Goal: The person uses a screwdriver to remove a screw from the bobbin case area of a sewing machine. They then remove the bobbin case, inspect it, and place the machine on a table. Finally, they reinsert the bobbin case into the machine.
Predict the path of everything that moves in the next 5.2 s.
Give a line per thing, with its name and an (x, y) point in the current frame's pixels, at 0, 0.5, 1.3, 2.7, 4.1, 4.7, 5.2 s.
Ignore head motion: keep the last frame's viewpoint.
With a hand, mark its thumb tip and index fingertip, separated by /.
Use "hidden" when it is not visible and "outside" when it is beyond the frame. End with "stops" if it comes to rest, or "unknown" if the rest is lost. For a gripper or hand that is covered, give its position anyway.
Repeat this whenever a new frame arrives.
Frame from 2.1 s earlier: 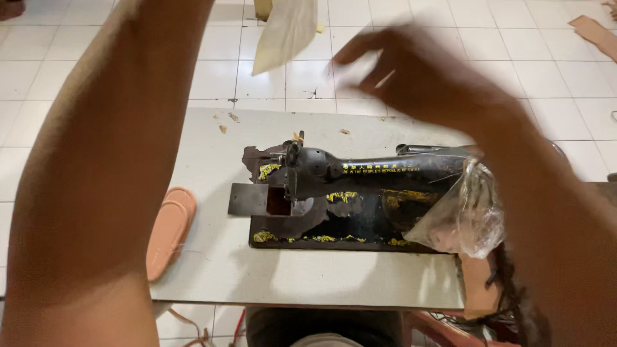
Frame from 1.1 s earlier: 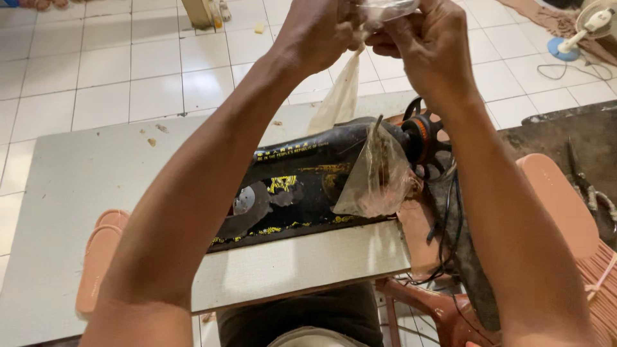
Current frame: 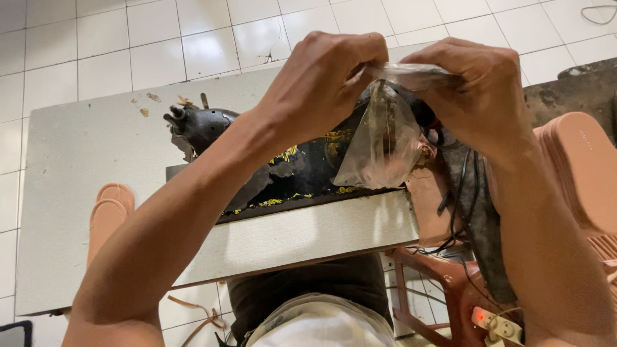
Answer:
crumpled translucent plastic packet: (407, 75) (401, 103) (384, 96) (372, 97) stops
spoked metal handwheel: (438, 96) (438, 96) (438, 96) (438, 96) (440, 106) (449, 107) (478, 98)
left hand: (372, 68)/(374, 73) (367, 95)/(378, 88) (369, 98)/(374, 87) (277, 242)/(280, 231) (387, 93)/(393, 84) (338, 68)/(321, 66) (335, 72)/(308, 54)
right hand: (405, 76)/(404, 63) (405, 108)/(394, 94) (389, 114)/(395, 102) (447, 142)/(478, 118) (405, 130)/(403, 117) (403, 129)/(411, 118) (402, 139)/(413, 119)

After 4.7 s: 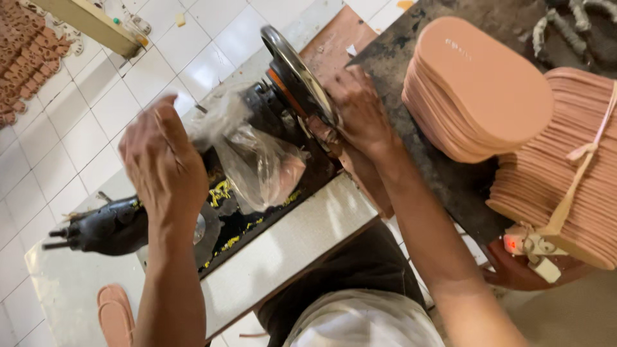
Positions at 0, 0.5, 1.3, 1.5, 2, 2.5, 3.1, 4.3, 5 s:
square metal slide plate: (148, 255) (148, 255) (148, 255) (148, 255) (157, 242) (175, 227) (155, 237) stops
left hand: (165, 108)/(178, 103) (181, 106)/(168, 96) (117, 286)/(109, 274) (167, 265)/(149, 253) (172, 254)/(151, 248) (194, 239)/(171, 231) (141, 299)/(132, 291) (117, 238)/(126, 236) (147, 222)/(145, 209)
right hand: (323, 102)/(324, 87) (316, 116)/(314, 92) (260, 243)/(255, 237) (249, 235)/(244, 226) (217, 221)/(209, 212) (217, 214)/(212, 208) (219, 210)/(215, 203) (240, 236)/(231, 231) unknown

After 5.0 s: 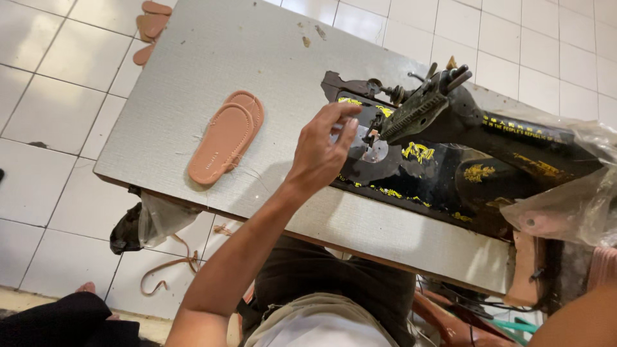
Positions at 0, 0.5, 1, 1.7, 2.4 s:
left hand: (356, 122)/(361, 110) (358, 121)/(364, 109) (346, 159)/(349, 149) (404, 172)/(410, 162) (382, 69)/(389, 60)

